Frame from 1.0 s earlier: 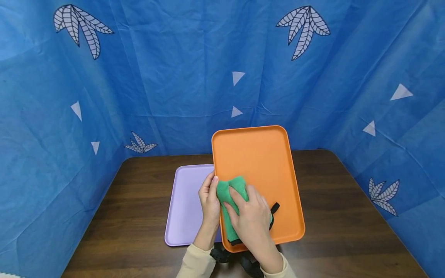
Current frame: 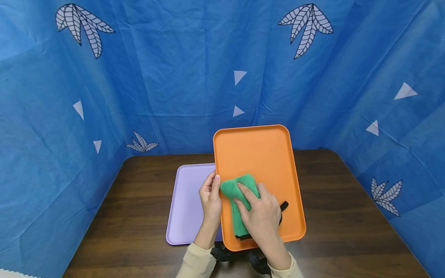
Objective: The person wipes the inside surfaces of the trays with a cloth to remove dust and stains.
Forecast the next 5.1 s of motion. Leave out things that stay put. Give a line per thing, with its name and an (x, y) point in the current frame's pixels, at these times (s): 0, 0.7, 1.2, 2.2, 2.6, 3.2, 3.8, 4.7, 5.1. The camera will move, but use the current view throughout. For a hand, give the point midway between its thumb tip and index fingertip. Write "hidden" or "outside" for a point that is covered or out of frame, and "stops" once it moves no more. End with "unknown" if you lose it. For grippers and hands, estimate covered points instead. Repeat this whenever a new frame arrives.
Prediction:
green cloth: (245, 205) (281, 200) (275, 201) (241, 213) (239, 215) (250, 213) (279, 207) (261, 213) (250, 219)
right hand: (235, 193) (277, 184) (274, 186) (231, 202) (225, 206) (239, 203) (274, 193) (256, 200) (242, 206)

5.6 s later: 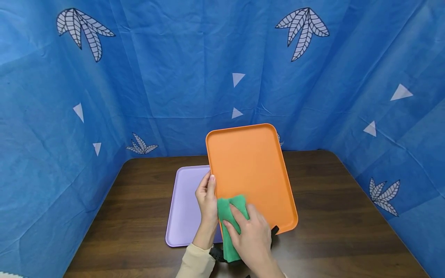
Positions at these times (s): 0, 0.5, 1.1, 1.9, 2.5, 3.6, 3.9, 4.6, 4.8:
green cloth: (236, 226) (237, 226) (245, 222) (280, 212) (268, 216) (236, 235) (239, 233) (273, 220) (281, 218)
right hand: (225, 216) (225, 217) (235, 214) (275, 200) (265, 203) (224, 226) (228, 223) (267, 208) (277, 206)

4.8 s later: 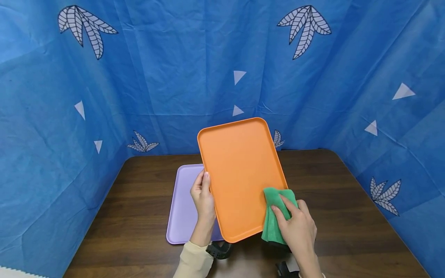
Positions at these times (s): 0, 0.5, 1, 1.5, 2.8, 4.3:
orange tray: (243, 178) (241, 176) (243, 177) (243, 177) (245, 176) (252, 182)
green cloth: (281, 216) (274, 219) (255, 232) (236, 242) (271, 235) (330, 217)
right hand: (277, 204) (271, 207) (247, 219) (225, 235) (263, 225) (331, 204)

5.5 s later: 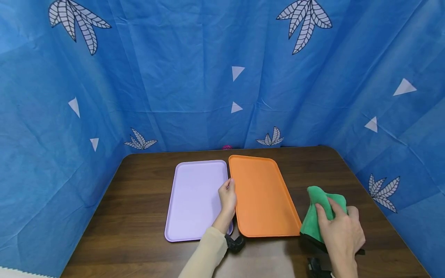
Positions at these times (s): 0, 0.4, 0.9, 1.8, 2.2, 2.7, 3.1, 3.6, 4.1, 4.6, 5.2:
lavender tray: (200, 199) (200, 199) (200, 199) (200, 199) (200, 199) (200, 199) (200, 200) (202, 200) (203, 200) (202, 190) (217, 180)
green cloth: (325, 218) (322, 218) (320, 220) (315, 222) (314, 222) (313, 223) (310, 224) (307, 224) (307, 224) (308, 223) (302, 195)
left hand: (232, 180) (234, 181) (229, 175) (156, 185) (161, 190) (170, 196) (168, 197) (171, 194) (173, 190) (165, 182) (176, 170)
right hand: (326, 204) (322, 206) (321, 208) (317, 209) (315, 210) (315, 210) (311, 211) (308, 211) (307, 212) (309, 211) (303, 180)

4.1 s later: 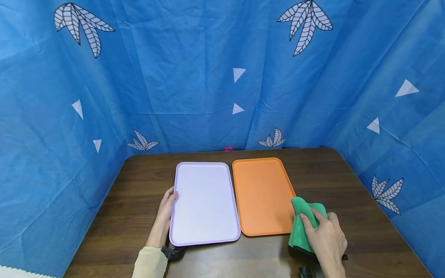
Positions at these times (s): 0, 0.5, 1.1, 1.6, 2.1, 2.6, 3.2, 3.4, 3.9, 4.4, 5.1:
lavender tray: (204, 202) (203, 191) (218, 180) (241, 180) (248, 183) (250, 184) (251, 186) (251, 186) (251, 186) (248, 184) (240, 181)
green cloth: (309, 225) (310, 225) (304, 196) (282, 161) (274, 153) (264, 153) (242, 154) (234, 156) (229, 158) (237, 158) (263, 157)
left hand: (175, 191) (167, 183) (178, 171) (202, 170) (210, 173) (212, 174) (214, 175) (213, 175) (211, 175) (209, 174) (202, 172)
right hand: (309, 213) (311, 213) (304, 181) (279, 145) (270, 135) (260, 137) (236, 138) (226, 141) (220, 144) (229, 143) (261, 140)

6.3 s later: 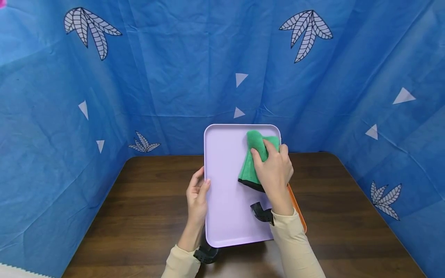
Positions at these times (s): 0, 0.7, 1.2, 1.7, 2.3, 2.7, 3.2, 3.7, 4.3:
green cloth: (260, 161) (239, 165) (225, 171) (225, 171) (240, 170) (261, 168) (261, 171) (253, 172) (231, 178)
right hand: (258, 145) (233, 149) (214, 157) (216, 159) (232, 156) (256, 153) (261, 155) (251, 156) (223, 163)

